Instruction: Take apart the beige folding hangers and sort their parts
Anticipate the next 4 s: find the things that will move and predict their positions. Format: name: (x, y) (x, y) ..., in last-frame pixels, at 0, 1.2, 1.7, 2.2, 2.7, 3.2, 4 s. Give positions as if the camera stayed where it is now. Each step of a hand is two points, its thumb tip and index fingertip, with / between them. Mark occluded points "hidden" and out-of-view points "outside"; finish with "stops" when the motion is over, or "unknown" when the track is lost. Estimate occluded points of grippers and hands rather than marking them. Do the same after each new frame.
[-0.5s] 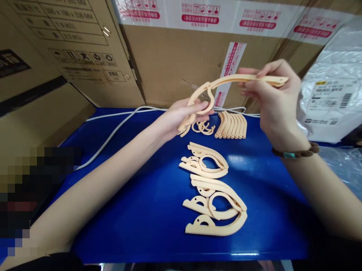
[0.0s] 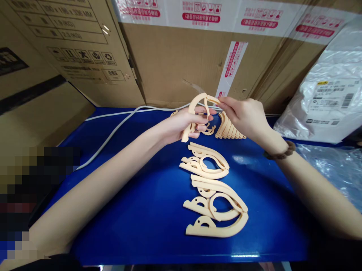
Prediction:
beige folding hanger: (204, 104) (199, 118) (199, 119) (200, 121) (196, 121) (210, 103) (242, 122)
left hand: (206, 122)/(215, 115) (212, 104)/(209, 119) (211, 107)/(210, 120) (214, 110)/(210, 121) (211, 103)/(201, 115) (204, 94)/(199, 112) (210, 107)/(204, 115)
right hand: (221, 104)/(219, 104) (233, 115)/(230, 118) (220, 121)/(233, 114) (221, 120)/(232, 112) (217, 105)/(221, 115) (222, 103)/(219, 101) (244, 85)/(235, 83)

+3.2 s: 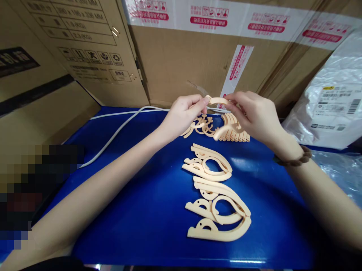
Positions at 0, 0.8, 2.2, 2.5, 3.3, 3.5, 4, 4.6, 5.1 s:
beige folding hanger: (215, 105) (248, 126) (244, 99) (246, 118) (246, 129) (246, 129) (246, 129) hidden hidden
beige folding hanger: (209, 159) (209, 159) (209, 159) (209, 159) (209, 159) (209, 159) (211, 160) (227, 143) (259, 134)
beige hanger end piece with loop: hidden hidden (187, 113) (180, 121) (178, 122) (178, 122) (178, 122) hidden hidden
left hand: (209, 97)/(204, 114) (213, 110)/(207, 117) (188, 102)/(187, 108) (179, 115)/(177, 119) (197, 142)/(204, 140) (201, 153)/(204, 149) (186, 172)/(206, 152) (212, 123)/(210, 126) (216, 76)/(216, 95)
right hand: (226, 106)/(223, 103) (249, 89)/(239, 86) (245, 100)/(238, 105) (245, 117)/(241, 116) (243, 130)/(236, 125) (243, 130)/(235, 125) (217, 148)/(218, 144) (219, 130)/(228, 135) (232, 86)/(237, 81)

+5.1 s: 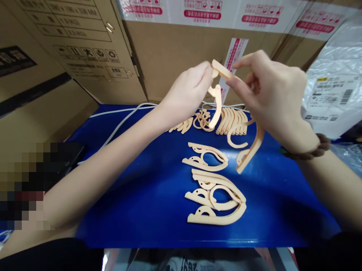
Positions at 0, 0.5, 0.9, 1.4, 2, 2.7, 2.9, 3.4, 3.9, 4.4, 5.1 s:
beige folding hanger: (252, 124) (277, 130) (288, 132) (266, 137) (204, 101) (205, 123) (204, 121) (203, 124) (208, 120) (241, 128) (258, 122)
beige hanger end piece with loop: (215, 102) (192, 115) (164, 118) (167, 121) (168, 120) (170, 119) stops
beige curved hanger arm: hidden hidden hidden hidden hidden (240, 105) (244, 116) (243, 121) hidden hidden (246, 122)
beige hanger hook: hidden hidden hidden hidden hidden hidden hidden hidden hidden (211, 101) (208, 120)
left hand: (211, 70)/(211, 88) (195, 98)/(191, 107) (172, 108)/(164, 113) (171, 105)/(165, 110) (205, 111)/(209, 106) (205, 134)/(211, 127) (211, 128)/(211, 125) (215, 114)/(212, 125) (203, 96)/(199, 110) (209, 104)/(206, 110) (214, 112)/(208, 117)
right hand: (226, 78)/(231, 73) (230, 91)/(227, 105) (234, 95)/(225, 106) (245, 89)/(239, 92) (227, 106)/(232, 101) (240, 106)/(238, 109) (242, 111)/(242, 113) (241, 114)/(240, 120) (206, 115)/(213, 124) (225, 105)/(220, 112) (245, 82)/(236, 89)

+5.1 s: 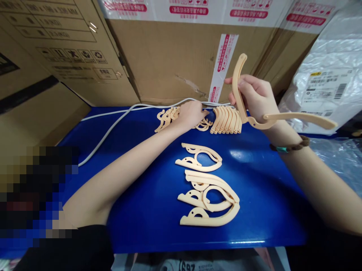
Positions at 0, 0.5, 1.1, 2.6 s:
beige folding hanger: (252, 119) (211, 83) (211, 113) (238, 119)
left hand: (209, 111)/(203, 116) (200, 94)/(204, 98) (203, 112)/(205, 124) (188, 148)/(190, 137)
right hand: (236, 79)/(226, 86) (235, 89)/(241, 82) (215, 113)/(210, 118) (242, 124)/(234, 118)

